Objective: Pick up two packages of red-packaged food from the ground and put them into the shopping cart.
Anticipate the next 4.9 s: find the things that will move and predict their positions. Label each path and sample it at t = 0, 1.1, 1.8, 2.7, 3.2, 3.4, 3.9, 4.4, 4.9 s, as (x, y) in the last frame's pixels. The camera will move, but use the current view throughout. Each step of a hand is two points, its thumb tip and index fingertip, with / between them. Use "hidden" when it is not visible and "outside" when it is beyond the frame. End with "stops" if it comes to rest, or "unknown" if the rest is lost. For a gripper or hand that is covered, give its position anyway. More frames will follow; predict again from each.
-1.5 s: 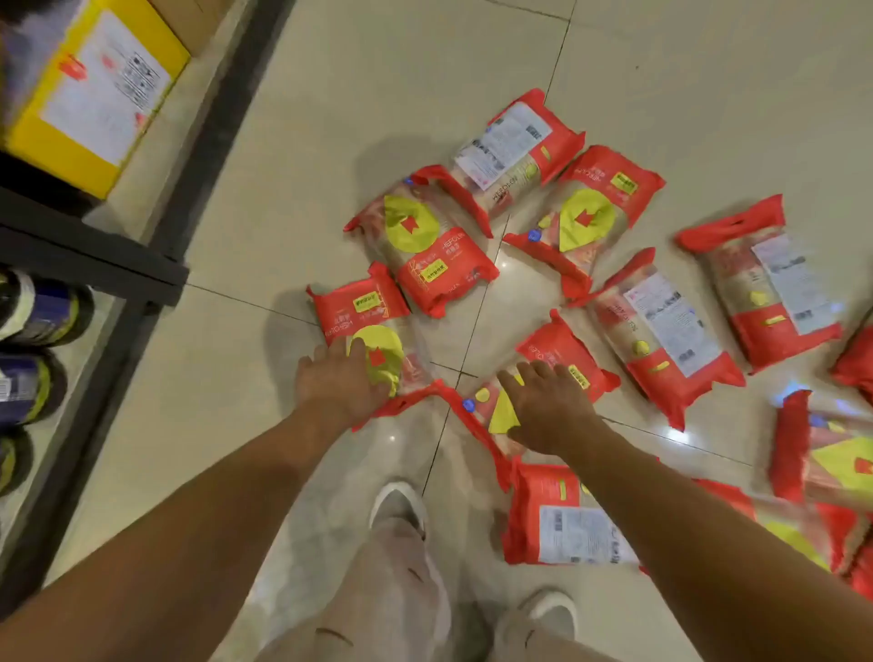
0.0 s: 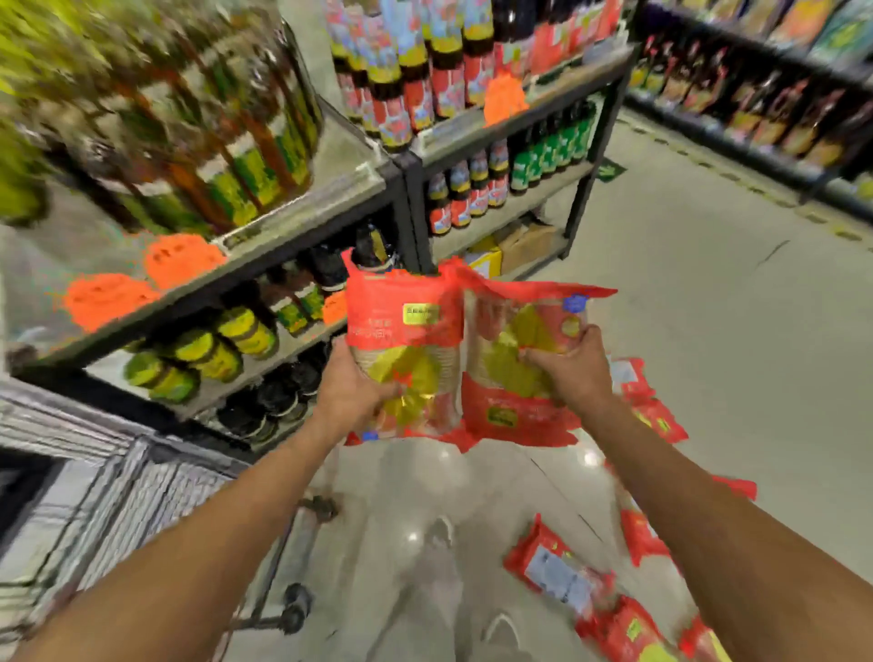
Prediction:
red noodle package: (404, 355) outside (75, 510) (93, 490) stops
red noodle package: (525, 362) outside (139, 525) (150, 528) stops
left hand: (406, 390)/(365, 345) outside (50, 516)/(45, 499) outside outside outside (401, 558)/(429, 482) (494, 372)/(505, 316) (552, 300)/(561, 269)
right hand: (517, 352)/(560, 338) outside/(22, 539) (113, 504)/(174, 513) outside/(30, 480) outside outside outside/(607, 635) (561, 393)/(625, 372) (608, 296)/(655, 296)

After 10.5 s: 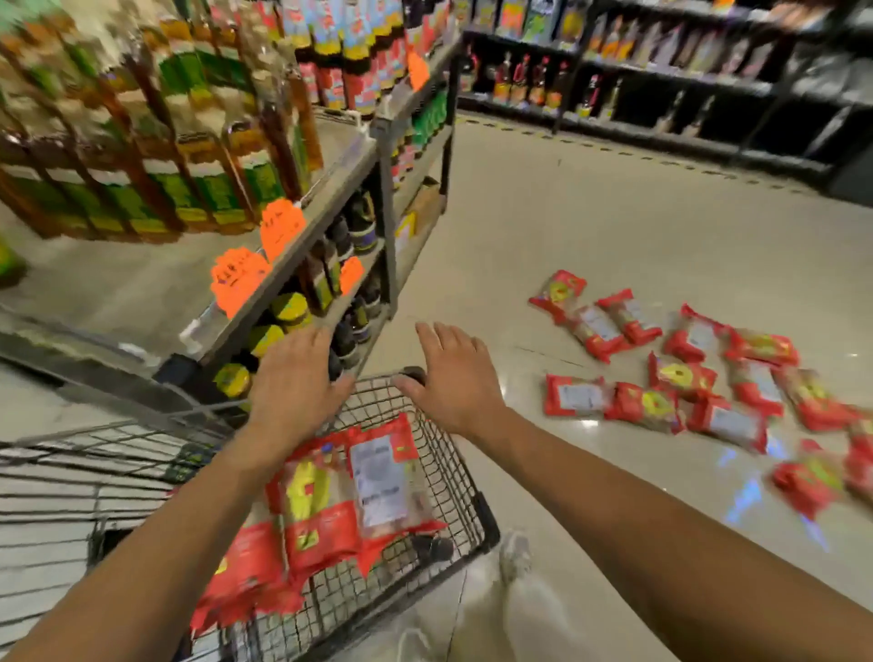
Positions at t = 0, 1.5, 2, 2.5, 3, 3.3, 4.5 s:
red noodle package: (577, 397) (577, 397) (577, 397) (577, 397) (576, 395) (577, 389) (759, 80)
red noodle package: (645, 407) (645, 407) (645, 407) (645, 407) (641, 402) (643, 401) (850, 80)
left hand: (351, 379)/(324, 340) (827, 295)/(812, 260) (744, 283)/(732, 260) (640, 350)/(630, 334) (586, 393)/(579, 383) (587, 389)/(580, 376) (770, 69)/(724, 61)
right hand: (394, 372)/(420, 317) (857, 317)/outside (773, 295)/(782, 280) (676, 367)/(676, 355) (635, 398)/(628, 388) (639, 401)/(635, 390) (829, 90)/(835, 73)

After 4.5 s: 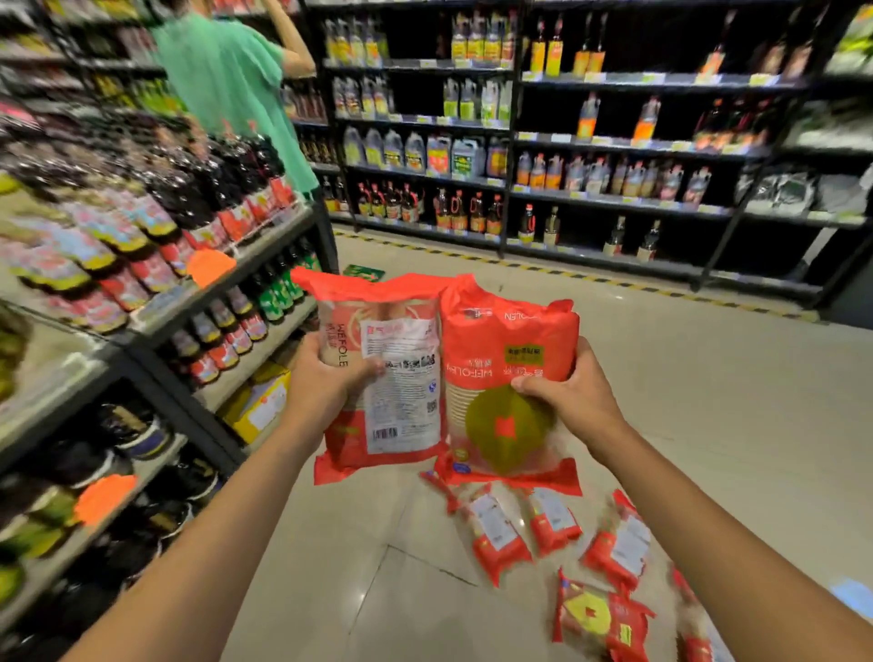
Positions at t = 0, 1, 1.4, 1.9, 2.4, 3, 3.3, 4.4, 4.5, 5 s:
red noodle package: (383, 375) hidden hidden hidden hidden outside outside outside stops
red noodle package: (509, 386) outside hidden hidden outside outside outside outside stops
right hand: (507, 384)/(543, 342) outside unknown

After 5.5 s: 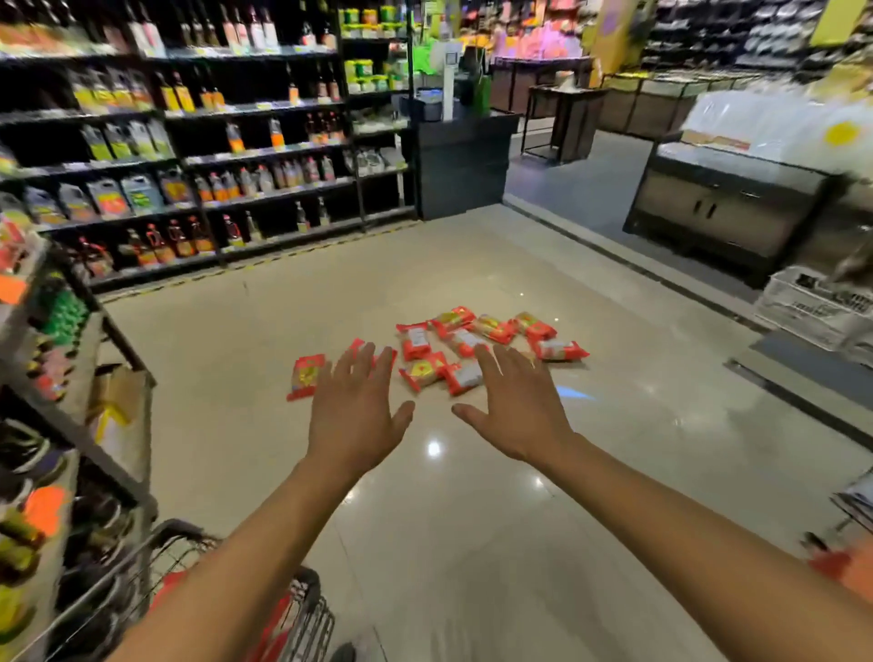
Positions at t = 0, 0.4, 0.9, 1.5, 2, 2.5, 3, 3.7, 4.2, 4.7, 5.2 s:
red noodle package: (424, 370) (424, 370) (424, 370) (424, 370) (424, 370) (424, 370) (429, 367) (426, 372) (412, 272) (393, 165) (360, 164)
red noodle package: (464, 375) (464, 375) (464, 375) (464, 375) (464, 375) (464, 375) (461, 374) (473, 382) (452, 265) (433, 161) (393, 160)
left hand: (409, 405)/(382, 353) (542, 345)/(517, 300) (516, 286)/(493, 252) (455, 223)/(440, 203) (444, 211)/(432, 198) (432, 269)/(422, 261) (428, 359)/(420, 352) (429, 365)/(418, 359) (420, 264)/(402, 265) (401, 166)/(378, 168) (366, 172)/(341, 170)
right hand: (452, 400)/(478, 340) (561, 348)/(581, 303) (527, 293)/(538, 259) (468, 230)/(477, 209) (457, 213)/(461, 200) (446, 273)/(446, 264) (456, 359)/(451, 350) (466, 368)/(461, 363) (451, 249)/(458, 249) (436, 155)/(440, 156) (392, 165)/(388, 157)

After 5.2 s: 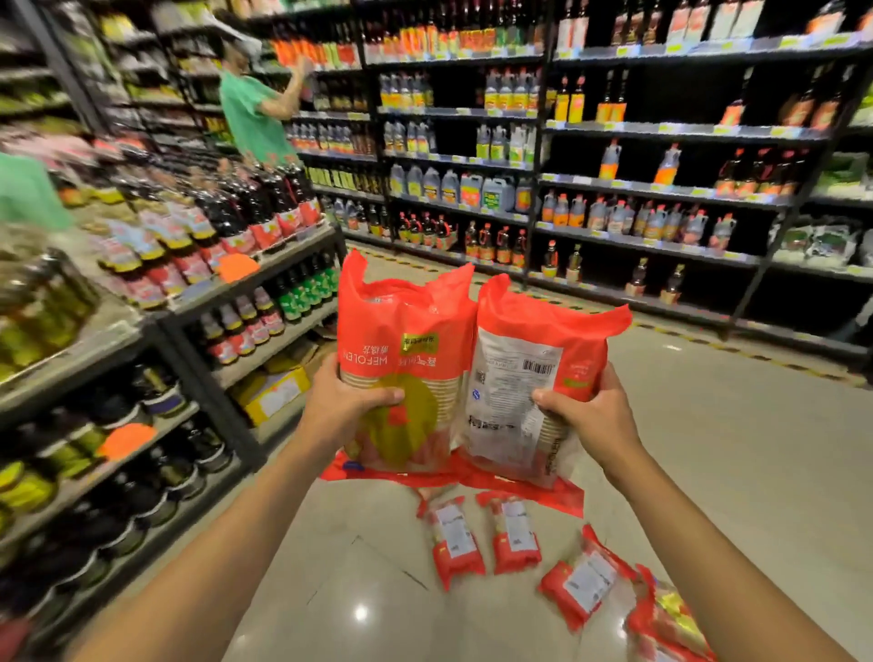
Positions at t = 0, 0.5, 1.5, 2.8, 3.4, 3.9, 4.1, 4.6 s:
red noodle package: (402, 371) outside outside outside outside outside hidden hidden
red noodle package: (529, 393) (96, 521) outside outside outside outside outside hidden
left hand: (405, 395)/(368, 357) outside unknown
right hand: (531, 399)/(562, 364) (133, 512)/(150, 441) outside outside outside outside outside outside

